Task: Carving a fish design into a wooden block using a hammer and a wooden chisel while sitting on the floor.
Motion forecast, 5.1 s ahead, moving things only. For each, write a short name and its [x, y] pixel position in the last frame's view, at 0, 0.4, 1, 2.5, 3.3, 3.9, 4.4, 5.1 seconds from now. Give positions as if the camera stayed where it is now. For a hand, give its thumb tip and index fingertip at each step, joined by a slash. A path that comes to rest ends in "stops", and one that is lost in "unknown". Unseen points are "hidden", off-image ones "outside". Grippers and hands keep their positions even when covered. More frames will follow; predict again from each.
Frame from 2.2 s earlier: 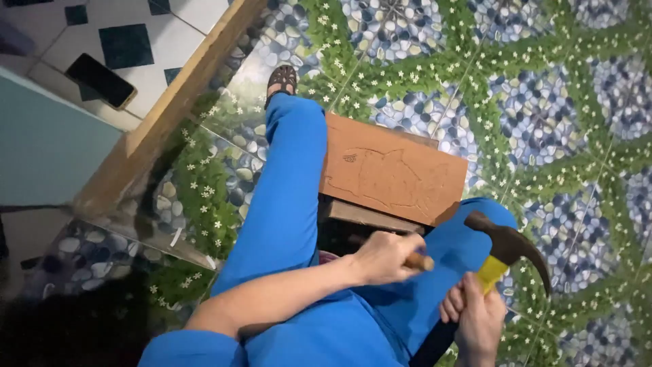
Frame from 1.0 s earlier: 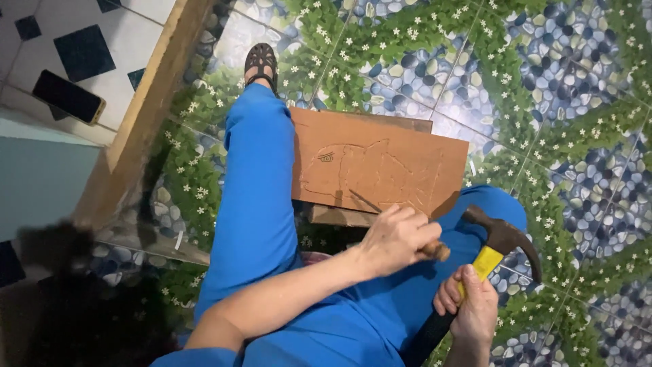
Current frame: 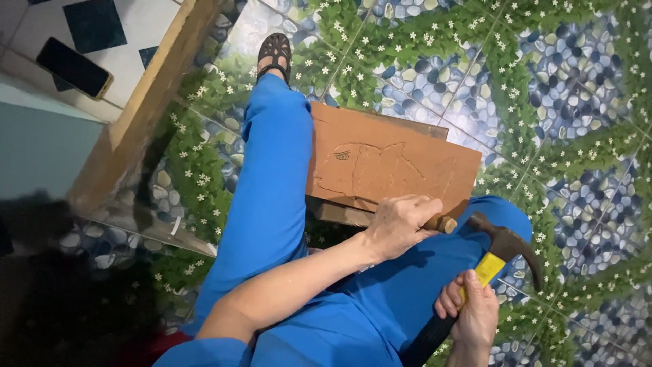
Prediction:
claw hammer with yellow and black handle: [489, 268] [504, 274] [519, 298] [525, 293] [473, 285] [540, 296] [527, 288] [508, 285]
wooden-handled chisel: [426, 220] [425, 208] [421, 205] [426, 219] [418, 211] [415, 213] [412, 208] [417, 227]
left hand: [450, 230]/[426, 219] [452, 221]/[428, 209] [447, 213]/[423, 208] [453, 224]/[427, 220] [427, 212]/[432, 208] [441, 220]/[418, 218] [432, 213]/[419, 212] [440, 222]/[418, 229]
right hand: [471, 270]/[458, 284] [479, 273]/[475, 302] [487, 287]/[470, 309] [496, 289]/[483, 308] [451, 293]/[446, 287] [511, 300]/[482, 335] [498, 288]/[488, 301] [484, 286]/[479, 305]

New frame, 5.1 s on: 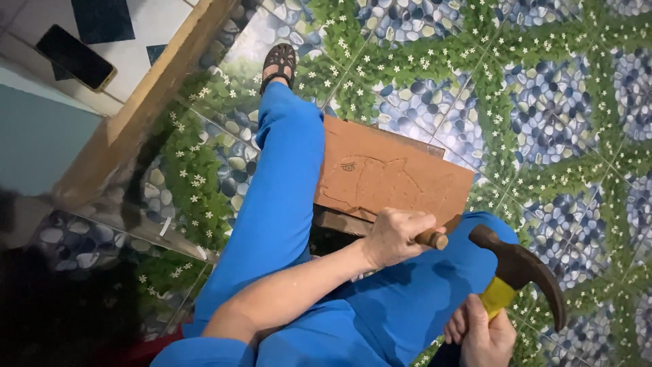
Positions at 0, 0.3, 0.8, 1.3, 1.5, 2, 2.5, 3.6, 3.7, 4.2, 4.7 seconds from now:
claw hammer with yellow and black handle: [498, 295] [490, 291] [481, 288] [466, 278] [466, 266] [449, 225] [495, 259] [455, 271] stops
wooden-handled chisel: [420, 236] [415, 226] [374, 162] [390, 178] [390, 179] [388, 181] [373, 176] [382, 269] [364, 241] [398, 291] [367, 189]
left hand: [442, 232]/[420, 238] [438, 222]/[417, 229] [395, 158]/[377, 175] [414, 181]/[396, 191] [413, 181]/[390, 189] [412, 183]/[404, 189] [400, 176]/[381, 189] [377, 275]/[391, 240] [363, 249]/[350, 205] [426, 302]/[402, 295] [399, 190]/[363, 198]
right hand: [476, 295]/[471, 313] [467, 292]/[467, 311] [461, 290]/[454, 303] [443, 284]/[441, 298] [444, 273]/[439, 293] [448, 249]/[444, 245] [470, 260]/[469, 289] [437, 275]/[432, 288] stops

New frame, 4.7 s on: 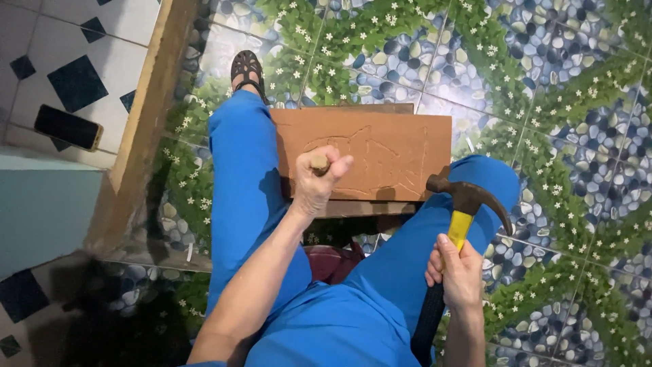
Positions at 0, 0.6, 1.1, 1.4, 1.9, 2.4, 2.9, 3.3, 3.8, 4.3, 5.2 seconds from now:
claw hammer with yellow and black handle: [459, 227] [456, 226] [442, 241] [414, 237] [396, 230] [435, 239] [429, 243] [422, 241] [418, 239] stops
wooden-handled chisel: [320, 167] [331, 180] [332, 185] [339, 180] [340, 174] [299, 175] [314, 175] [313, 177] [312, 179] [322, 182] [319, 189]
left hand: [351, 159]/[320, 178] [360, 171]/[323, 186] [363, 174]/[342, 193] [364, 175]/[347, 189] [359, 169]/[345, 188] [331, 156]/[318, 186] [347, 162]/[333, 186] [347, 166]/[332, 190] [346, 167]/[332, 190] [353, 170]/[338, 194] [351, 175]/[334, 199]
right hand: [442, 237]/[438, 250] [438, 235]/[436, 247] [412, 248]/[414, 250] [388, 236]/[386, 238] [381, 241]/[380, 229] [413, 247]/[417, 275] [411, 251]/[409, 277] [407, 250]/[405, 274] [404, 247]/[404, 269] [403, 246]/[404, 268] [399, 249]/[401, 266]

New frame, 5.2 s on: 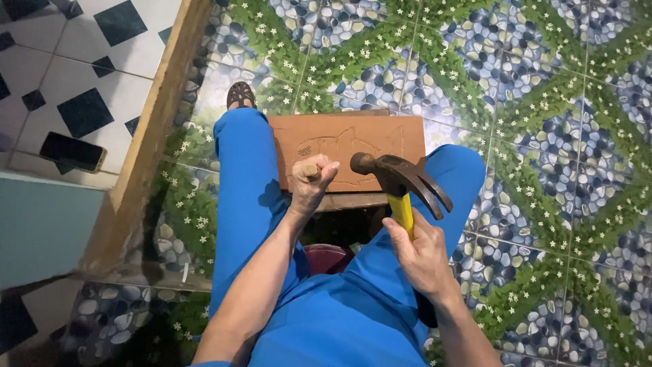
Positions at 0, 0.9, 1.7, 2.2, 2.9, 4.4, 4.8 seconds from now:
claw hammer with yellow and black handle: [400, 209] [398, 208] [376, 200] [420, 210] [418, 207] [438, 206] [442, 203]
wooden-handled chisel: [314, 175] [313, 174] [315, 174] [292, 167] [364, 219] [376, 233] [392, 236]
left hand: [340, 161]/[327, 183] [341, 162]/[329, 183] [344, 174]/[338, 177] [314, 148]/[305, 171] [367, 222]/[344, 182] [371, 242]/[380, 204] [402, 244]/[394, 220]
right hand: [388, 220]/[391, 237] [386, 219]/[388, 232] [365, 219]/[371, 208] [403, 218]/[406, 244] [405, 214]/[403, 228] [428, 217]/[423, 230] [432, 217]/[426, 227]

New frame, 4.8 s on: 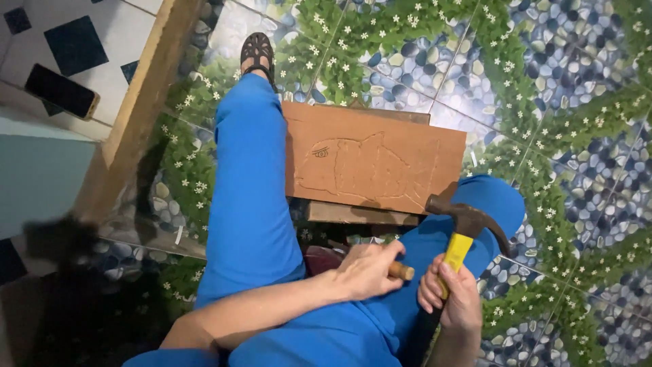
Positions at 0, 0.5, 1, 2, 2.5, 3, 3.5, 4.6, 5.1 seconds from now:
claw hammer with yellow and black handle: [457, 250] [483, 255] [490, 255] [486, 251] [480, 242] [476, 238] [491, 245] [487, 244] [487, 241]
wooden-handled chisel: [394, 269] [431, 258] [412, 224] [414, 200] [413, 196] [411, 190] [415, 227] [384, 260] [334, 177]
left hand: [403, 281]/[400, 252] [439, 265]/[432, 247] [436, 221]/[417, 223] [417, 190]/[420, 197] [412, 188]/[415, 196] [445, 193]/[413, 189] [429, 235]/[413, 222] [396, 260]/[392, 256] [369, 175]/[342, 188]
right hand: [442, 263]/[434, 271] [468, 266]/[457, 273] [473, 264]/[462, 274] [464, 256]/[457, 266] [459, 249]/[456, 262] [456, 245]/[453, 257] [470, 250]/[464, 261] [467, 248]/[461, 260] [467, 246]/[461, 257]

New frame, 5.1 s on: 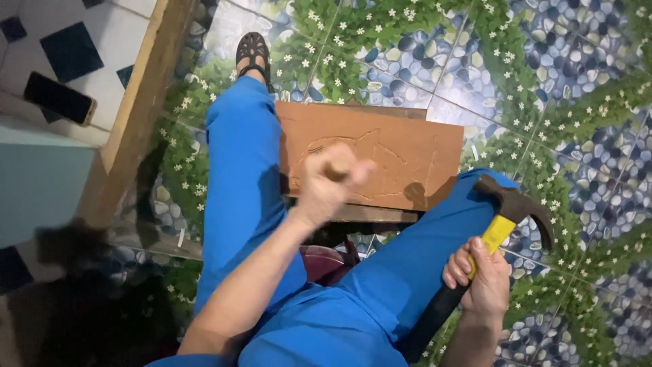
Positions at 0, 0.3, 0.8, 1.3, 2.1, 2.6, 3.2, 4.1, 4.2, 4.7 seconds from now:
claw hammer with yellow and black handle: [496, 233] [491, 235] [488, 235] [487, 234] [510, 279] [519, 300] [488, 240] [506, 247] [495, 255] [477, 263]
wooden-handled chisel: [335, 171] [324, 164] [321, 157] [336, 161] [425, 237] [394, 159] [395, 150] [375, 140] [372, 132] [391, 146]
left hand: [371, 169]/[343, 183] [358, 157]/[325, 176] [349, 145]/[337, 167] [367, 155]/[356, 174] [434, 246]/[435, 239] [417, 167]/[419, 161] [426, 156]/[413, 157] [407, 137]/[392, 144] [405, 126]/[386, 119] [421, 154]/[405, 135]
right hand: [475, 239]/[468, 250] [472, 239]/[463, 252] [469, 239]/[460, 247] [467, 239]/[458, 247] [486, 280]/[481, 296] [491, 300]/[487, 317] [465, 243]/[454, 261] [479, 248]/[469, 261] [472, 257]/[463, 272] [458, 263]/[449, 278]

